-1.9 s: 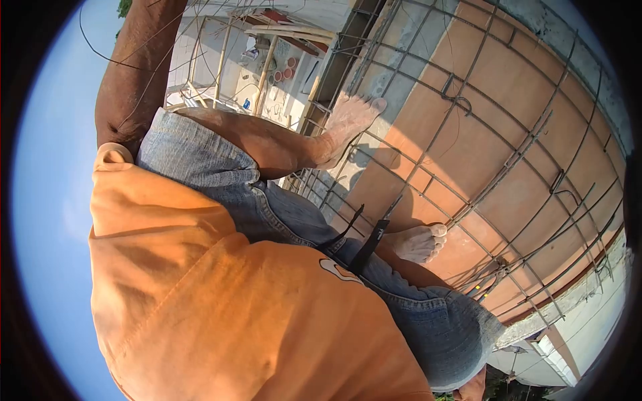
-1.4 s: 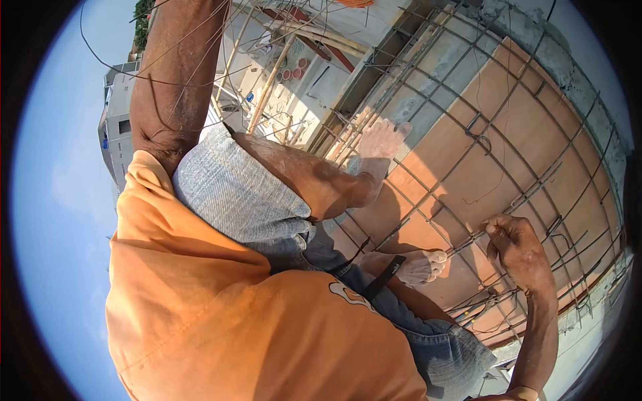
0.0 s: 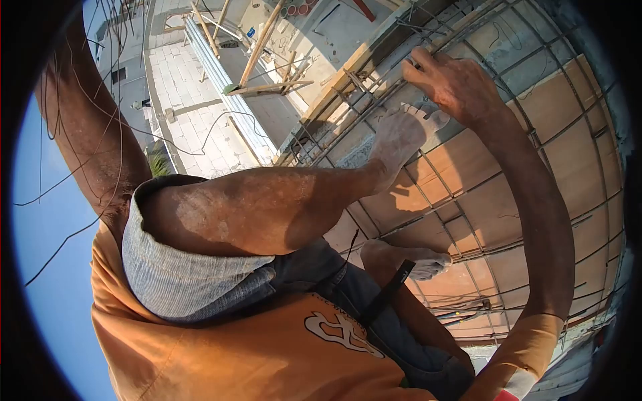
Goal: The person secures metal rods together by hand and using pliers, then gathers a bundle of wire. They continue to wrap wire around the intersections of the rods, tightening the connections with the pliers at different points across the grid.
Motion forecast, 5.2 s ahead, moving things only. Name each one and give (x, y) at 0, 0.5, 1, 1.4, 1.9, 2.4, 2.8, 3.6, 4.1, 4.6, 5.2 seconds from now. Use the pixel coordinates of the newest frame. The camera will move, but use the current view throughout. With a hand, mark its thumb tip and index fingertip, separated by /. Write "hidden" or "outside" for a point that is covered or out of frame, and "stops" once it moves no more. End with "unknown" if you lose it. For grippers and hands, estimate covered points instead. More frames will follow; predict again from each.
bundle of thin wires: (100, 65) (117, 47) (161, 10) hidden hidden hidden hidden hidden hidden hidden hidden
twisted tie wire strand: hidden hidden hidden (499, 125) (502, 145) (471, 99) (485, 118) (503, 159) (484, 149) (482, 150) (477, 149)

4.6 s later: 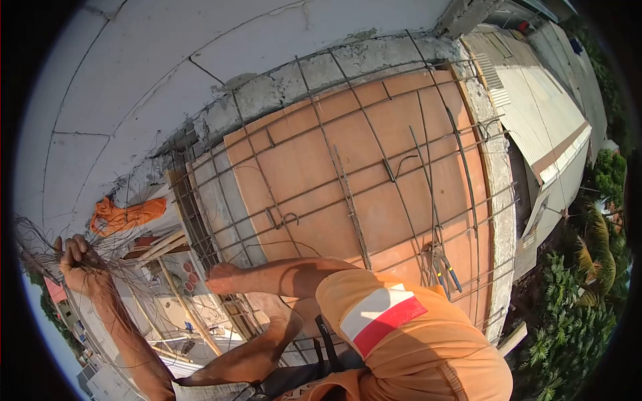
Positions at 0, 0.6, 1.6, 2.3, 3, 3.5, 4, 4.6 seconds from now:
bundle of thin wires: (80, 259) hidden (142, 150) (223, 185) (229, 172) stops
twisted tie wire strand: (288, 243) (301, 237) (443, 238) hidden hidden hidden hidden hidden
thin metal rod: (432, 200) (432, 200) (432, 200) (432, 200) (469, 268) (476, 234) (455, 221) (442, 209)
left hand: (61, 247)/(55, 240) (46, 286)/(42, 275) (125, 180)/(130, 169) (211, 211)/(208, 196) (263, 280)/(248, 265) (418, 176)/(400, 172) (454, 169)/(446, 175) (440, 150)/(433, 158)
right hand: (222, 261)/(228, 269) (226, 251)/(228, 251) (461, 162)/(458, 151) (549, 276)/(547, 281) (474, 305)/(476, 302) (477, 277)/(479, 274) (466, 250)/(469, 246) (455, 233)/(458, 234)

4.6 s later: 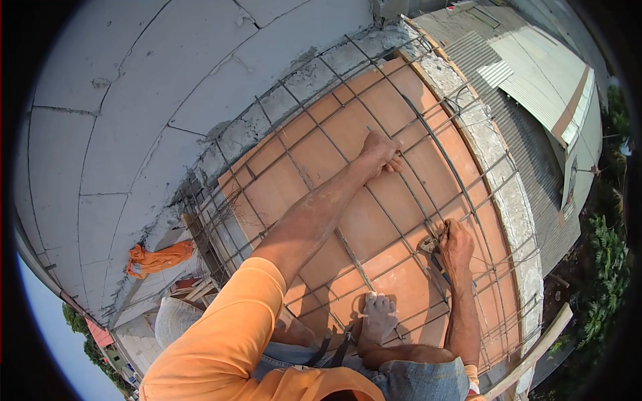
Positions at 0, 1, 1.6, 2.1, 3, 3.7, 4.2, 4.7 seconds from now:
twisted tie wire strand: hidden hidden hidden hidden (463, 143) (475, 121) (446, 121) (435, 117)
thin metal rod: (429, 200) (427, 210) (430, 208) (438, 217) (418, 202) (425, 205) hidden hidden
left hand: (401, 140)/(398, 151) (391, 137)/(385, 143) (459, 244)/(458, 235) (434, 245)/(431, 250) (365, 124)/(363, 123) (376, 127)/(373, 129) (371, 121)/(369, 124) (369, 122)/(368, 125)
right hand: (444, 224)/(448, 224) (459, 237)/(460, 232) (455, 254)/(457, 245) (429, 272)/(427, 269) (424, 158)/(424, 160) (401, 152)/(403, 152) (399, 152)/(400, 154) (393, 152)/(394, 148)

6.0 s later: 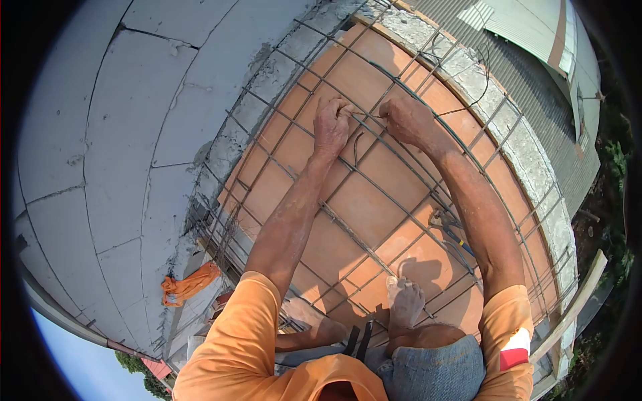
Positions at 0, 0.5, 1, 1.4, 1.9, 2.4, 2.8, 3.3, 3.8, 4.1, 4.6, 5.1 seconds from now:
blue-handled pliers: (448, 230) (448, 230) (448, 230) (448, 230) (448, 230) (448, 230) (448, 230) (448, 230) (448, 230) (448, 230) (462, 228) (473, 217)
twisted tie wire strand: (467, 106) (454, 102) (448, 118) (448, 127) (444, 127) (444, 128) (441, 130) (429, 99) (383, 118) (383, 113) (408, 103) (403, 102)
left hand: (351, 103)/(347, 103) (338, 101)/(340, 107) (349, 116)/(347, 117) (365, 105)/(365, 115) (347, 98)/(345, 92) (363, 119)/(367, 112) (364, 120)/(367, 116) (366, 122)/(366, 117) (366, 122)/(365, 118) (365, 117)/(364, 115) (366, 117)/(363, 115) (369, 119)/(370, 115)
right hand: (391, 113)/(389, 114) (379, 113)/(379, 117) (378, 116)/(380, 115) (363, 116)/(367, 107) (366, 109)/(371, 111) (369, 107)/(371, 107) (369, 107)/(370, 93) (385, 108)/(380, 103) (383, 122)/(389, 121) (384, 112)/(380, 109) (467, 250)/(465, 236) (472, 242)/(470, 230)

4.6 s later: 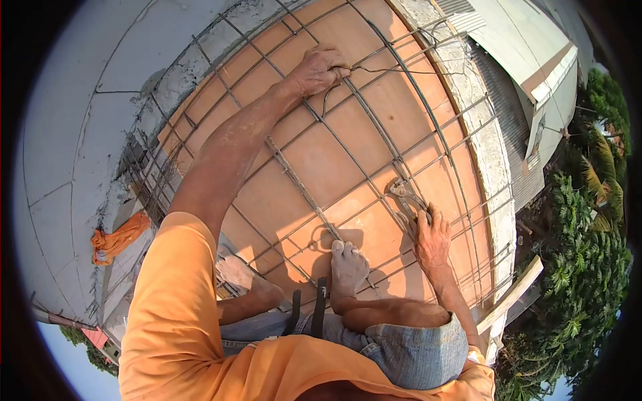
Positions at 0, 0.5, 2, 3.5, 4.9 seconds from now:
blue-handled pliers: (412, 204) (414, 202) (407, 107) (370, 77) (374, 45)
left hand: (348, 70)/(345, 68) (348, 74)/(350, 70) (347, 72)/(349, 67) (335, 58)/(334, 44) (346, 40)/(365, 42)
right hand: (422, 225)/(423, 211) (427, 218)/(427, 206) (436, 130)/(436, 121) (378, 80)/(398, 87) (413, 31)/(406, 15)

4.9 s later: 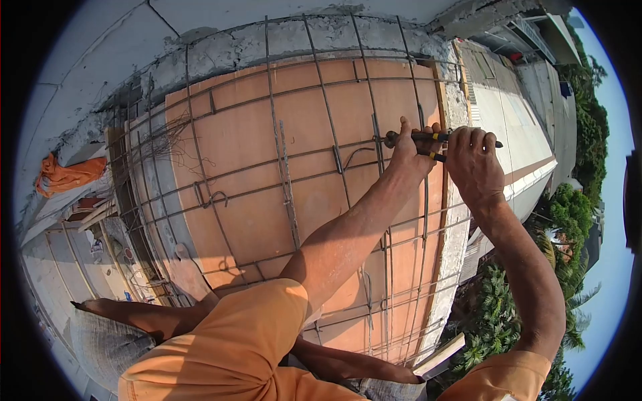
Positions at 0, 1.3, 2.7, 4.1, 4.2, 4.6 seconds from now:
blue-handled pliers: (433, 143) (417, 178) (426, 169) (427, 162) (426, 166) (435, 152)
left hand: (401, 116)/(417, 128) (402, 130)/(411, 149) (398, 122)/(413, 138) (402, 125)/(417, 140) (404, 123)/(414, 140) (401, 120)/(412, 134)
right hand: (464, 147)/(467, 133) (427, 213)/(441, 188) (444, 186)/(451, 197) (445, 180)/(453, 193) (444, 180)/(449, 195) (465, 164)/(466, 149)

